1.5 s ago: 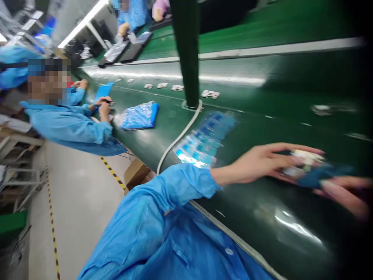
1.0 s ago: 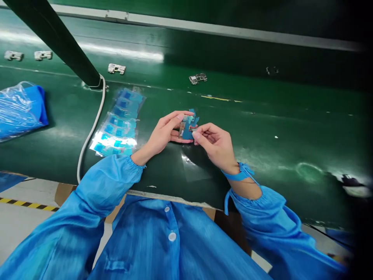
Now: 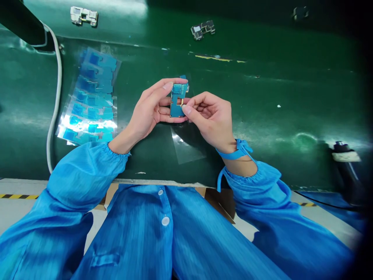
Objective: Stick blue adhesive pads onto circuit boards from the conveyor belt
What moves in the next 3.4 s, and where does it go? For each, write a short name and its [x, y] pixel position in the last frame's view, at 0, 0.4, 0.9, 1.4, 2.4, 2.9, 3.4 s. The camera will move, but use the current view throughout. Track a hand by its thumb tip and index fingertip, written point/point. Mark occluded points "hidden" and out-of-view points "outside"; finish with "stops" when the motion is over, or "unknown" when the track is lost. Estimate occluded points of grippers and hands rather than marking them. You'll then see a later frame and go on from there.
small circuit board: [178, 100] [178, 101] [179, 101] [179, 101] [189, 15] [192, 10] [192, 10]
blue adhesive pad: [178, 100] [178, 101] [177, 101] [178, 101] [189, 15] [192, 10] [192, 10]
blue adhesive pad: [183, 77] [183, 77] [183, 77] [183, 77] [183, 77] [183, 77] [175, 77]
nearly empty clear backing sheet: [184, 127] [184, 127] [184, 127] [184, 127] [184, 127] [185, 123] [171, 120]
left hand: [177, 79]/[186, 83] [176, 80]/[186, 83] [176, 79]/[187, 84] [178, 105]/[186, 83] outside [81, 1]/outside unknown
right hand: [182, 108]/[187, 112] [183, 108]/[187, 112] [182, 108]/[187, 112] [182, 109]/[187, 112] [205, 83]/[200, 91] [185, 89]/[181, 80] [176, 88]/[182, 74]

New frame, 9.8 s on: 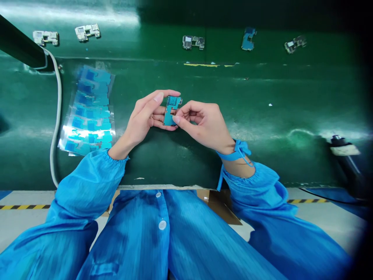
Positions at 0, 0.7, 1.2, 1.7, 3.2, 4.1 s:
small circuit board: [172, 110] [174, 104] [169, 95] [167, 95] outside outside
blue adhesive pad: [171, 110] [174, 104] [168, 95] [166, 95] outside outside
small circuit board: [46, 37] [46, 37] [46, 37] [46, 37] [67, 28] [154, 119]
clear sheet of blue pads: [90, 110] [90, 110] [90, 110] [90, 110] [105, 123] [159, 128]
left hand: [165, 89]/[178, 95] [181, 110]/[174, 90] [176, 116]/[164, 80] [159, 121]/[162, 77] [98, 48]/[82, 42] [171, 104]/[173, 104]
right hand: [172, 121]/[177, 123] [177, 116]/[180, 114] [172, 109]/[172, 112] [181, 101]/[177, 117] [111, 162]/[100, 145] [165, 160]/[157, 144]

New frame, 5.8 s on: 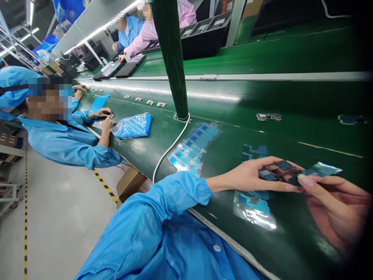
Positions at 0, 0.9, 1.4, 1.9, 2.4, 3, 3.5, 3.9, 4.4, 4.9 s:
small circuit board: [280, 172] [275, 156] [277, 174] [284, 178] stops
blue adhesive pad: [318, 172] [317, 174] [284, 176] [281, 178] [281, 178] [283, 179] stops
left hand: [291, 195]/[300, 172] [284, 162]/[290, 162] [296, 172]/[294, 165] [287, 161]/[298, 168] [283, 161]/[298, 170] [286, 163]/[300, 172] [289, 165]/[300, 172] [290, 181]/[299, 169] [280, 184]/[296, 167] [278, 185]/[297, 169]
right hand: [298, 182]/[304, 176] [310, 180]/[314, 185] [286, 185]/[289, 188] [283, 186]/[286, 191] [282, 186]/[287, 191] [281, 187]/[288, 191] [285, 187]/[291, 192] [281, 186]/[292, 192] [286, 188]/[294, 194] [282, 188]/[294, 195]

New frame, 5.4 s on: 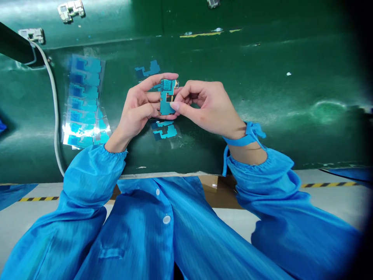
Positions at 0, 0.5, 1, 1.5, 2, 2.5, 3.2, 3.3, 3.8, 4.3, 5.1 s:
small circuit board: [168, 96] [168, 98] [166, 100] [165, 101] [165, 101] [167, 101] [173, 98] stops
blue adhesive pad: [167, 97] [167, 99] [165, 100] [164, 102] [165, 101] [167, 101] [173, 98] stops
left hand: [164, 111]/[174, 78] [162, 110]/[175, 79] [163, 111]/[175, 79] [164, 111]/[176, 79] [159, 116]/[177, 81] [160, 115]/[176, 80] [170, 103]/[174, 77] [171, 102]/[173, 77] [163, 105]/[173, 77] [163, 110]/[173, 78] [167, 107]/[173, 77]

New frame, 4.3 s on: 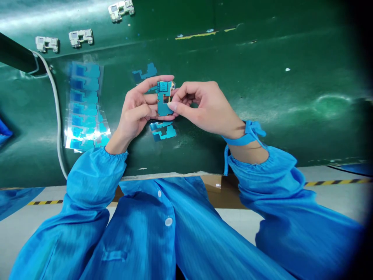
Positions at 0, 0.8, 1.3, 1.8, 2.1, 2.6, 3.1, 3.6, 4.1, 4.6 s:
small circuit board: [166, 98] [167, 98] [167, 98] [168, 97] [169, 97] [172, 97] [172, 95] [162, 84] outside outside
blue adhesive pad: [165, 99] [167, 98] [166, 98] [167, 98] [168, 98] [171, 97] [171, 95] [162, 84] outside outside
left hand: [160, 111]/[170, 80] [164, 109]/[169, 79] [164, 111]/[170, 79] [167, 111]/[170, 77] [171, 112]/[170, 78] [173, 111]/[171, 78] [173, 111]/[168, 75] [170, 95]/[162, 69] [129, 52]/[131, 48] unknown
right hand: [162, 108]/[174, 109] [164, 107]/[176, 110] [164, 107]/[175, 109] [166, 107]/[176, 109] [166, 107]/[175, 109] [168, 108]/[176, 110] [168, 106]/[177, 106] [165, 101]/[169, 105] [229, 15]/[236, 16] [164, 133]/[155, 112]

